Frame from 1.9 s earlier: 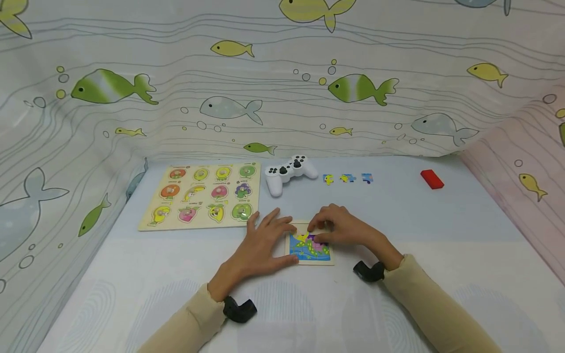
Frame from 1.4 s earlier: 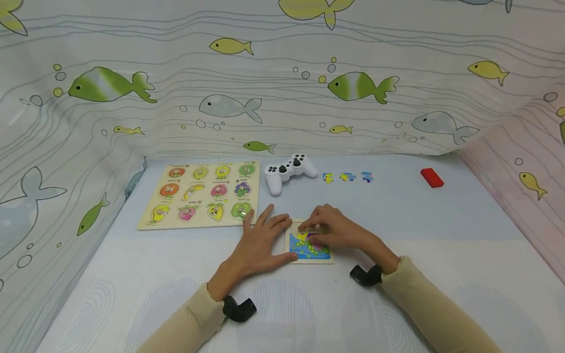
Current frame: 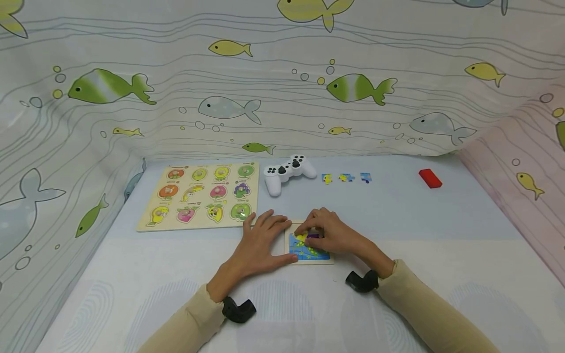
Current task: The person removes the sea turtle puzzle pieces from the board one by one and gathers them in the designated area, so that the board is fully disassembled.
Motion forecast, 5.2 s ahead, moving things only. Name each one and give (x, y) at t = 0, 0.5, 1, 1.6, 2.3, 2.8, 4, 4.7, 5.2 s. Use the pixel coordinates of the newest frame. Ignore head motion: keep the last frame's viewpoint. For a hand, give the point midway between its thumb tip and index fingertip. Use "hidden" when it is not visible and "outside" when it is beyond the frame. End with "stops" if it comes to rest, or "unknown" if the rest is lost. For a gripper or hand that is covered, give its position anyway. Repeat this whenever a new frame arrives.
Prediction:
blue and yellow puzzle piece: (297, 239) (297, 239) (297, 240) (297, 241) (316, 218) (329, 203) (330, 201) (330, 194) (330, 193)
right hand: (295, 241) (293, 241) (294, 241) (292, 240) (315, 217) (328, 203) (327, 204) (328, 196) (327, 194)

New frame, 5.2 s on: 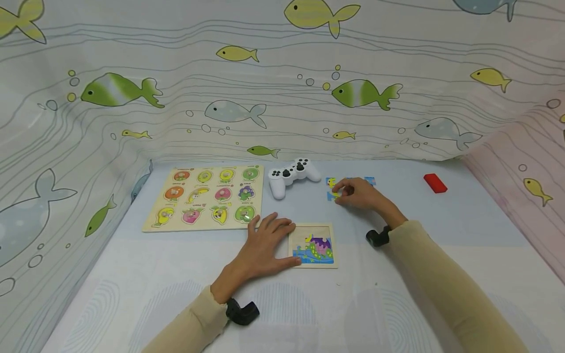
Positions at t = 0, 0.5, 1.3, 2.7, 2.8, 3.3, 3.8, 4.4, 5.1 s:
right hand: (331, 197) (327, 203) (310, 240) (306, 243) (306, 243) (306, 243) (305, 245) (306, 245) (312, 234)

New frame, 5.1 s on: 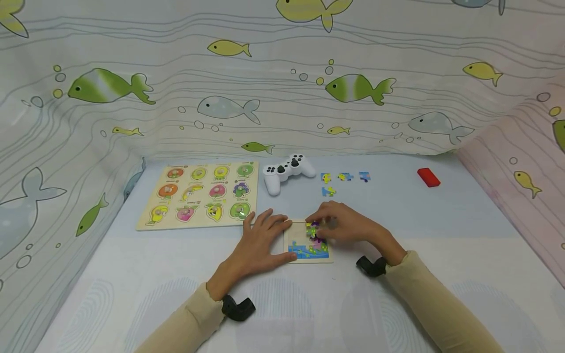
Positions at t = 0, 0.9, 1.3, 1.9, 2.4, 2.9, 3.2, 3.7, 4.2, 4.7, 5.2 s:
green and purple puzzle piece: (312, 230) (333, 211) (342, 205) (349, 198) (348, 194) stops
right hand: (307, 230) (330, 210) (338, 205) (344, 197) (343, 195) (342, 193) (342, 192) (342, 191) (325, 214) (313, 230) (313, 240)

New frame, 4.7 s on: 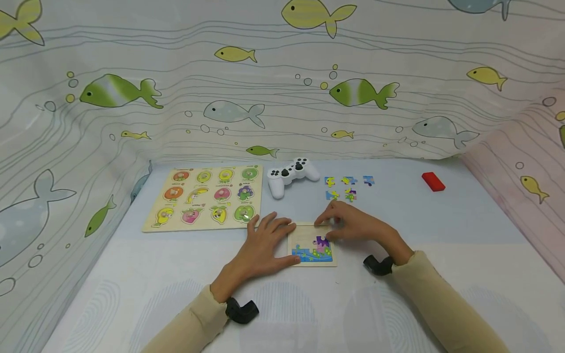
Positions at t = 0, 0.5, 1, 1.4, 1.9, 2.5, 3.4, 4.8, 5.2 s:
purple and pink puzzle piece: (322, 241) (322, 241) (322, 241) (323, 241) (322, 241) (322, 242) (322, 241) (355, 208) (366, 203)
right hand: (317, 233) (316, 243) (316, 244) (316, 245) (316, 245) (317, 245) (317, 245) (352, 210) (363, 205)

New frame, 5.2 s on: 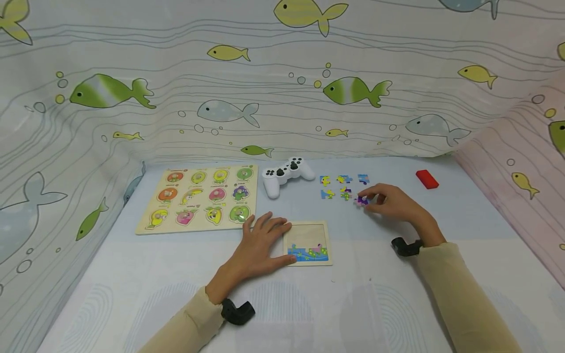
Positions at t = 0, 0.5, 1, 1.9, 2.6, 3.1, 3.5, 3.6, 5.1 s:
right hand: (358, 204) (364, 201) (362, 197) (362, 193) (356, 193) (344, 203) (328, 216) (326, 219) (293, 250)

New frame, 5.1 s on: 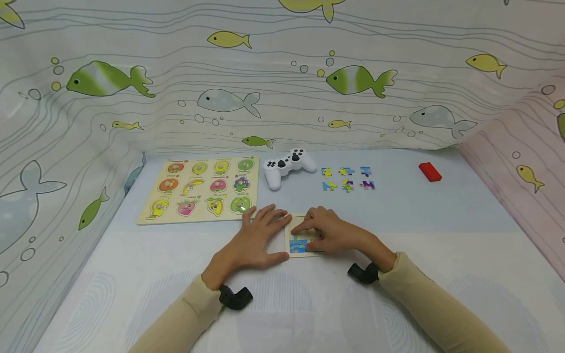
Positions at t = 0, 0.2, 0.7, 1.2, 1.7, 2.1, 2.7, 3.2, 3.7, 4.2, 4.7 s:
blue corner puzzle piece: (298, 246) (298, 246) (298, 246) (297, 246) (297, 246) (297, 245) (297, 245) (301, 236) (322, 209) (333, 207) (332, 208)
right hand: (295, 243) (295, 244) (295, 245) (295, 246) (294, 244) (293, 242) (293, 242) (298, 230) (322, 206) (332, 203) (332, 207)

